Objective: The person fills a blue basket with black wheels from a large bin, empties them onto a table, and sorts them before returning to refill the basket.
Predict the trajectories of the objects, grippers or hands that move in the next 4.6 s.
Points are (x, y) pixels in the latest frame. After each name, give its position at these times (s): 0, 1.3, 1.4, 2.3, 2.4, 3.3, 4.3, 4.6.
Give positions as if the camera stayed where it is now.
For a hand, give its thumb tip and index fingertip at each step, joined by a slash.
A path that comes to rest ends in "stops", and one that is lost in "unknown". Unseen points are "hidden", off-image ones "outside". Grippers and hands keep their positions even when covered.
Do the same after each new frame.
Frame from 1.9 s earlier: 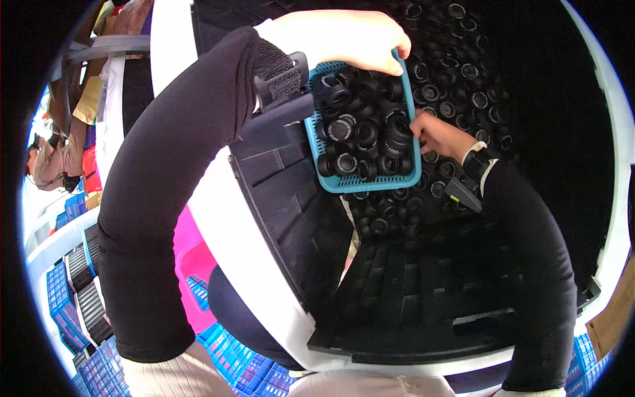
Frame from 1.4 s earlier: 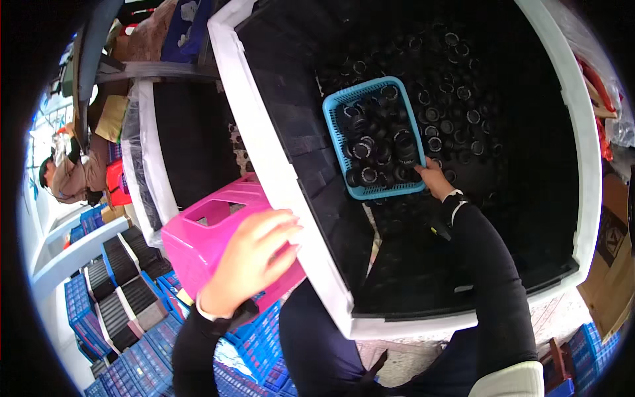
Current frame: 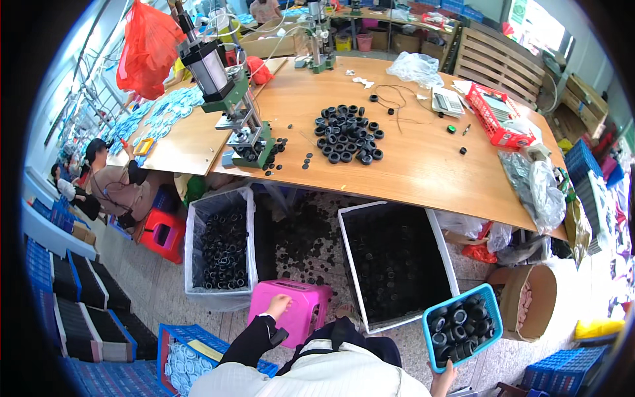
blue plastic basket: (462, 327) (415, 253) (410, 245) (358, 167) (364, 167) hidden (393, 142) (387, 142)
black wheel: (373, 97) (373, 97) (373, 97) (373, 97) (373, 97) (373, 97) (315, 134) (311, 136)
heap of black wheels: (462, 329) (415, 255) (410, 248) (359, 169) (364, 169) hidden (394, 145) (388, 145)
left hand: (288, 298)/(291, 301) (286, 255)/(284, 258) (282, 247)/(280, 250) (326, 173)/(336, 170) (330, 174)/(339, 171) (368, 108)/(370, 105) (315, 143)/(315, 138) (315, 141)/(313, 133)
right hand: (450, 361)/(452, 356) (407, 287)/(409, 283) (402, 277)/(404, 274) (373, 199)/(377, 201) (372, 200)/(373, 200) unknown

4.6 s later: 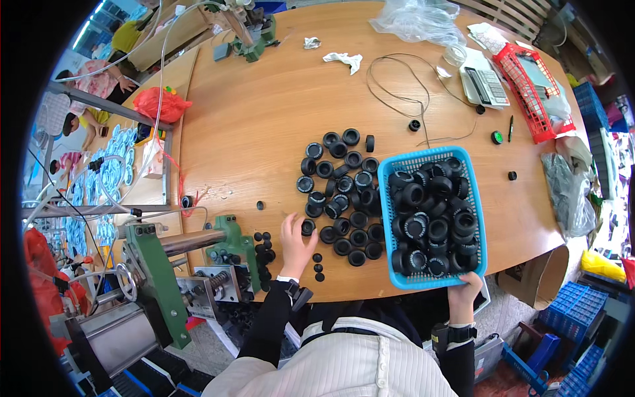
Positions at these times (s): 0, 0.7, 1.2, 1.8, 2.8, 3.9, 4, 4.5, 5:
blue plastic basket: (433, 218) (419, 171) (413, 160) (410, 145) (405, 147) (400, 151) (399, 151) stops
heap of black wheels: (433, 219) (421, 172) (410, 162) (405, 151) (393, 153) (377, 162) (376, 163) (371, 168) (365, 170)
left hand: (316, 231)/(305, 216) (397, 153)/(379, 134) (374, 158)/(359, 141) (320, 152)/(303, 142) (335, 149)/(331, 133) (329, 132)/(338, 133) (330, 131)/(338, 133) (330, 133)/(336, 134) (330, 137)/(331, 131)
right hand: (464, 277)/(465, 248) (455, 222)/(466, 192) (455, 208)/(464, 176) (457, 182)/(462, 151) (393, 138)/(393, 116) (437, 206)/(458, 173) (436, 207)/(456, 174) (434, 210)/(451, 177) (432, 209)/(448, 174)

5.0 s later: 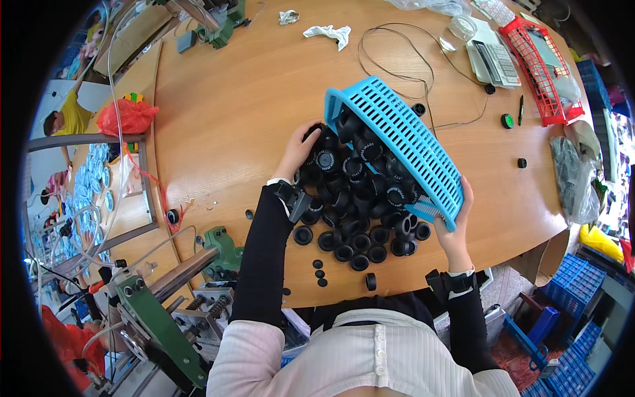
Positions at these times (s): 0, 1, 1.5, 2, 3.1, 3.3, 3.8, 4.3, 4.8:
blue plastic basket: (399, 151) (392, 167) (396, 165) (361, 182) (361, 177) (351, 184) (361, 183) (413, 170) (438, 171)
heap of black wheels: (364, 174) (350, 183) (344, 180) hidden hidden hidden hidden (355, 177) (355, 177)
left hand: (319, 131)/(321, 123) (316, 136)/(319, 127) (303, 127)/(319, 122) (318, 134)/(322, 121) (317, 130)/(326, 129) (310, 133)/(321, 137) (315, 144)/(320, 141) (300, 147)/(308, 137) (286, 179)/(280, 165)
right hand: (441, 217)/(461, 180) (428, 224)/(458, 198) (432, 218)/(465, 198) (388, 244)/(424, 227) (406, 171)/(409, 164) (402, 171)/(398, 163) (404, 165)/(402, 164) (454, 164)/(437, 169) (466, 178)/(441, 178)

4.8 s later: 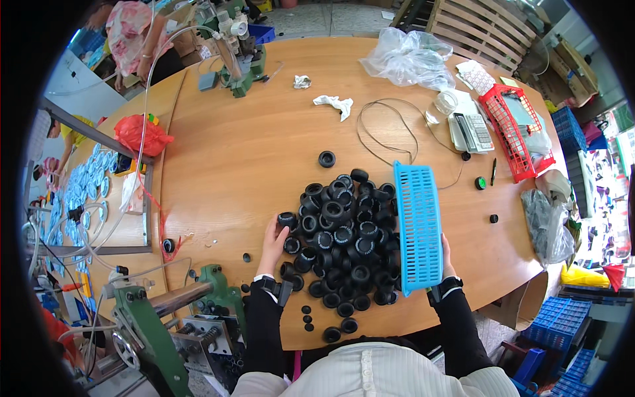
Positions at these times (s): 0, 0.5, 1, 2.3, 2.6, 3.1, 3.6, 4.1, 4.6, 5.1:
blue plastic basket: (419, 228) (460, 244) (461, 286) (491, 322) (473, 341) (447, 364) (427, 380) outside outside (441, 386)
left hand: (286, 228)/(281, 215) (311, 304)/(306, 297) (344, 330)/(347, 327) (309, 353)/(308, 350) (307, 362)/(306, 359) (301, 356)/(299, 352) (305, 359)/(306, 355) (362, 370)/(361, 365) (363, 392)/(360, 387) (345, 386)/(341, 384)
right hand: (443, 234)/(422, 234) (466, 267)/(446, 262) (478, 308)/(461, 298) (453, 331)/(443, 324) (416, 272)/(400, 264) (410, 284)/(403, 273) (424, 396)/(425, 390) outside outside outside

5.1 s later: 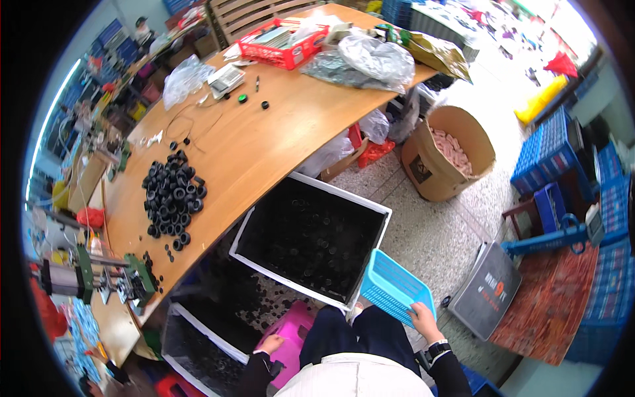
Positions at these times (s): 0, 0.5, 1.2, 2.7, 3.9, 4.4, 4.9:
blue plastic basket: (397, 291) (348, 245) (353, 241) stops
handful of black wheels: hidden hidden hidden (303, 256) (362, 238) (350, 249) (350, 249)
left hand: (285, 336)/(284, 338) (323, 305)/(322, 305) (325, 266)/(324, 269) (316, 254)/(305, 252) (361, 247)/(361, 238) (311, 242)/(296, 232) (312, 244)/(302, 237)
right hand: (410, 313)/(413, 309) (365, 256)/(362, 255) (347, 241)/(347, 236) (319, 247)/(310, 240) (324, 227)/(322, 223) (322, 226)/(315, 210) (324, 232)/(315, 227)

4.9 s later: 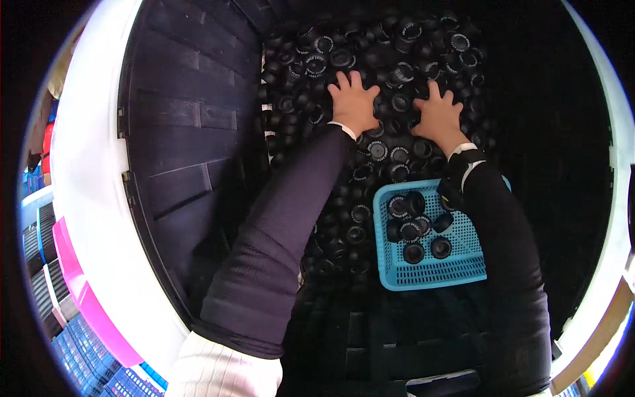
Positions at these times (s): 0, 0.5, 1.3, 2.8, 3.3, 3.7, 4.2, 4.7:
blue plastic basket: (440, 234) (440, 234) (440, 234) (443, 223) (418, 203) (489, 206) (447, 221) (443, 223)
handful of black wheels: (354, 89) (352, 92) (472, 233) (441, 212) hidden hidden hidden hidden
handful of black wheels: (437, 97) (460, 103) (480, 209) (479, 204) hidden hidden hidden hidden
handful of black wheels: hidden hidden hidden (353, 145) (353, 145) (426, 153) (447, 186) (441, 202)
left hand: (373, 122)/(375, 88) (367, 121)/(376, 91) (434, 230)/(464, 206) (339, 188)/(375, 149) (369, 158)/(367, 145) (403, 176)/(408, 158) (441, 206)/(454, 167) (344, 174)/(344, 120)
right hand: (420, 134)/(416, 107) (451, 135)/(449, 117) (496, 233)/(496, 225) (498, 194)/(497, 185) (472, 185)/(473, 171) (518, 192)/(519, 183) (503, 170)/(500, 161) (494, 192)/(491, 178)

